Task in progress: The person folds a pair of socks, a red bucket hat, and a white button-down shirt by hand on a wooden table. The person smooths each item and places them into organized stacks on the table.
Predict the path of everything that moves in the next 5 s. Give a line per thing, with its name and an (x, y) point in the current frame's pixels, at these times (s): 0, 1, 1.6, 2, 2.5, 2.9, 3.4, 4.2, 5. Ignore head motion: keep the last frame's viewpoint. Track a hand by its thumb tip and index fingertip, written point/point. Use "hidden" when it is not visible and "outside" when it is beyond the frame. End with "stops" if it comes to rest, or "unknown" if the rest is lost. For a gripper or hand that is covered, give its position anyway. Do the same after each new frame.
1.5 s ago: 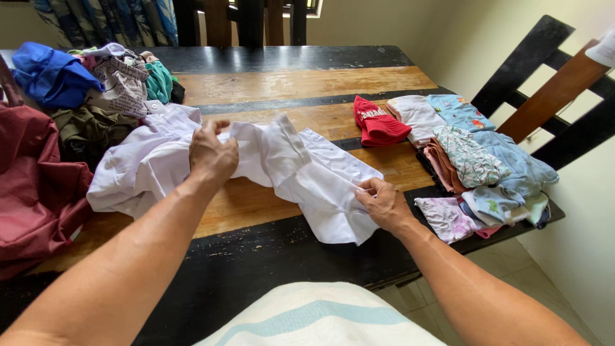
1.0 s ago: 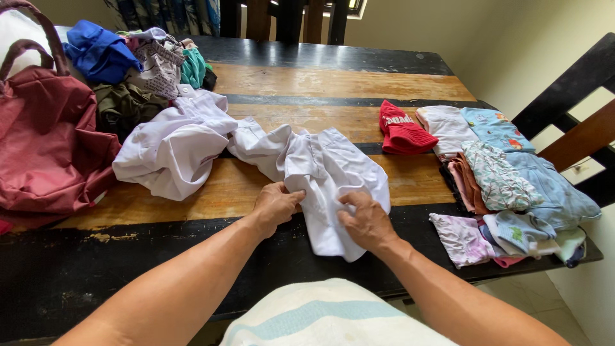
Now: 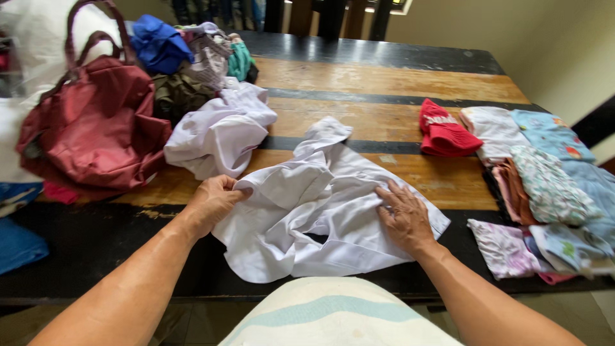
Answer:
white button-down shirt: (322, 207) (340, 202) (354, 202) (355, 197) (359, 168) (357, 184) (353, 181) (353, 192) (350, 193)
left hand: (251, 190)/(245, 193) (282, 179)/(286, 184) (284, 173)/(285, 179) (282, 149)/(280, 142) (272, 84)/(276, 77) (282, 153)/(278, 144) (275, 182)/(252, 171) (281, 168)/(282, 151) (301, 145)/(300, 147)
right hand: (379, 208)/(377, 188) (376, 178)/(382, 160) (422, 174)/(415, 169) (435, 174)/(434, 179) (465, 113)/(465, 98) (436, 180)/(446, 160) (386, 217)/(388, 203) (392, 234)/(397, 216) (378, 112)/(376, 103)

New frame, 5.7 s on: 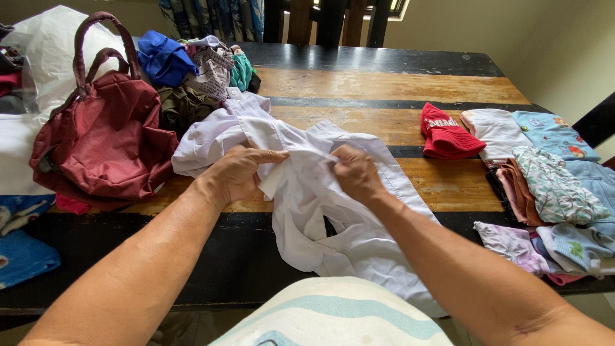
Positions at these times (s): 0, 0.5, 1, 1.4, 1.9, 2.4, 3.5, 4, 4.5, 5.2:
white button-down shirt: (341, 207) (349, 186) (368, 197) (355, 197) (343, 203) (345, 202) (361, 201) (362, 202) (365, 198) (351, 202)
left hand: (281, 149)/(285, 145) (272, 95)/(271, 78) (306, 201)/(296, 193) (288, 171)/(298, 176) (287, 163)/(303, 157) (314, 167)/(333, 161) (313, 176)/(315, 170) (304, 175)/(305, 168) (310, 181)/(314, 167) (310, 131)/(310, 141)
right hand: (328, 161)/(329, 161) (374, 102)/(377, 106) (414, 87)/(391, 94) (405, 138)/(400, 133) (383, 160)/(390, 144) (326, 202)/(319, 195) (382, 174)/(384, 165) (405, 162)/(398, 160) (424, 144)/(426, 136) (360, 179)/(372, 168)

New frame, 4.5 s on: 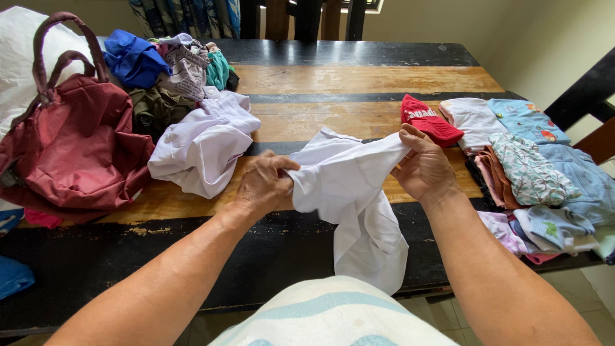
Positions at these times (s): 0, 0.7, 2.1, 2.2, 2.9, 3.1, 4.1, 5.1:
white button-down shirt: (351, 192) (337, 197) (445, 180) (425, 168) (294, 183) (298, 178) (296, 171) (297, 181)
left hand: (295, 178)/(298, 164) (292, 127)/(292, 138) (451, 189)/(449, 193) (405, 158)/(416, 161) (240, 197)/(235, 202) (243, 171)/(244, 173) (269, 189)/(275, 191) (246, 214)/(242, 218)
right hand: (407, 135)/(408, 127) (345, 173)/(357, 162) (476, 119)/(469, 105) (432, 107)/(433, 88) (380, 193)/(400, 184) (366, 207)/(373, 198) (330, 204)/(331, 181) (398, 199)/(412, 211)

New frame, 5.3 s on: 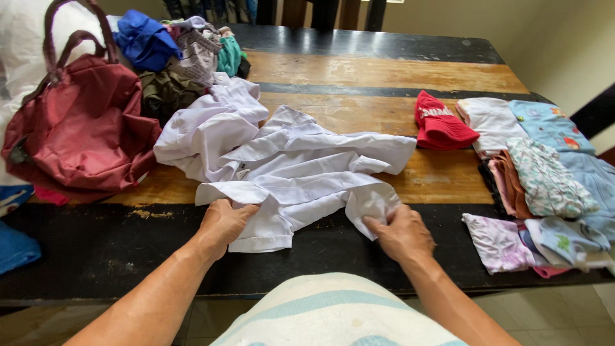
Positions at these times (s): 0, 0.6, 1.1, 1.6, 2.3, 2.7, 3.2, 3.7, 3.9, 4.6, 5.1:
white button-down shirt: (307, 178) (326, 192) (327, 202) (325, 197) (333, 199) (342, 198) (354, 194) (353, 192) (354, 189) (339, 183) (331, 187)
left hand: (260, 206)/(248, 208) (276, 230)/(272, 230) (263, 208)/(252, 208) (246, 198)/(232, 214) (287, 183)/(283, 142) (315, 179)/(311, 144) (318, 177)/(302, 139) (315, 181)/(294, 149) (312, 154)/(296, 134) (293, 128)/(296, 118) (287, 144)/(292, 140)
right hand: (366, 220)/(389, 223) (436, 236)/(447, 224) (388, 225)/(387, 215) (385, 218)/(390, 198) (390, 190)/(402, 174) (425, 189)/(442, 177) (409, 181)/(418, 176) (419, 182)/(427, 183) (411, 151)/(415, 146) (318, 122)/(306, 98) (380, 135)/(378, 128)

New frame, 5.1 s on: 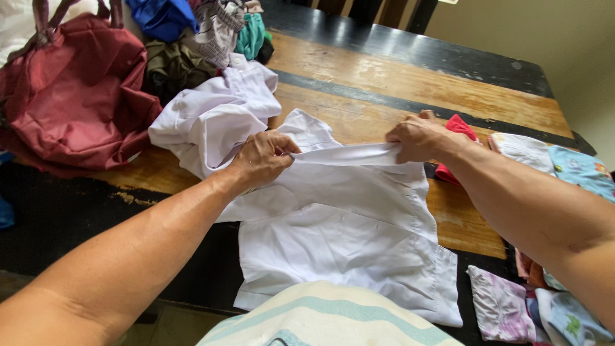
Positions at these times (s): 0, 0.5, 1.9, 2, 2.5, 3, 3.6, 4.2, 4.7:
white button-down shirt: (332, 213) (357, 228) (354, 208) (354, 206) (358, 204) (361, 209) (357, 218) (345, 214) (345, 215)
left hand: (289, 159)/(296, 155) (295, 191)/(304, 190) (334, 133)/(326, 127) (337, 126)/(328, 122) (350, 154)/(347, 136) (332, 187)/(332, 182) (316, 192)/(315, 181) (246, 159)/(242, 154) (234, 163)/(225, 142)
right hand: (401, 163)/(399, 154) (453, 214)/(452, 209) (432, 160)/(439, 156) (438, 152)/(442, 149) (441, 153)/(449, 142) (442, 201)/(453, 208) (442, 221)/(447, 219) (430, 225)/(440, 220) (440, 209)/(457, 197)

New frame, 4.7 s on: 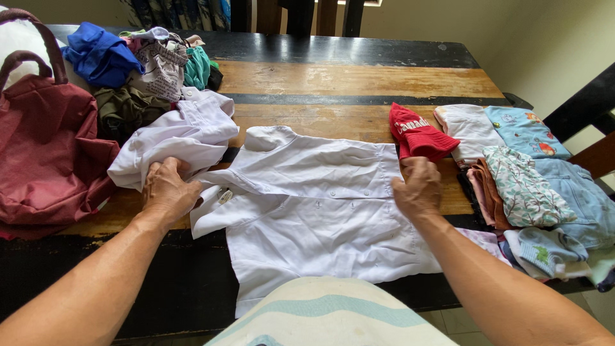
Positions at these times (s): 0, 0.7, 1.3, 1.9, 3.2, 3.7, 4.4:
left hand: (198, 183)/(185, 166) (220, 193)/(190, 182) (206, 189)/(193, 188) (209, 189)/(210, 165) (229, 168)/(229, 176) (233, 185)/(218, 171) (260, 138)/(250, 138)
right hand: (397, 178)/(408, 164) (341, 192)/(351, 172) (341, 193)/(351, 170) (342, 194)/(352, 171) (342, 195)/(352, 171) (342, 195)/(352, 172) (336, 159)/(344, 149)

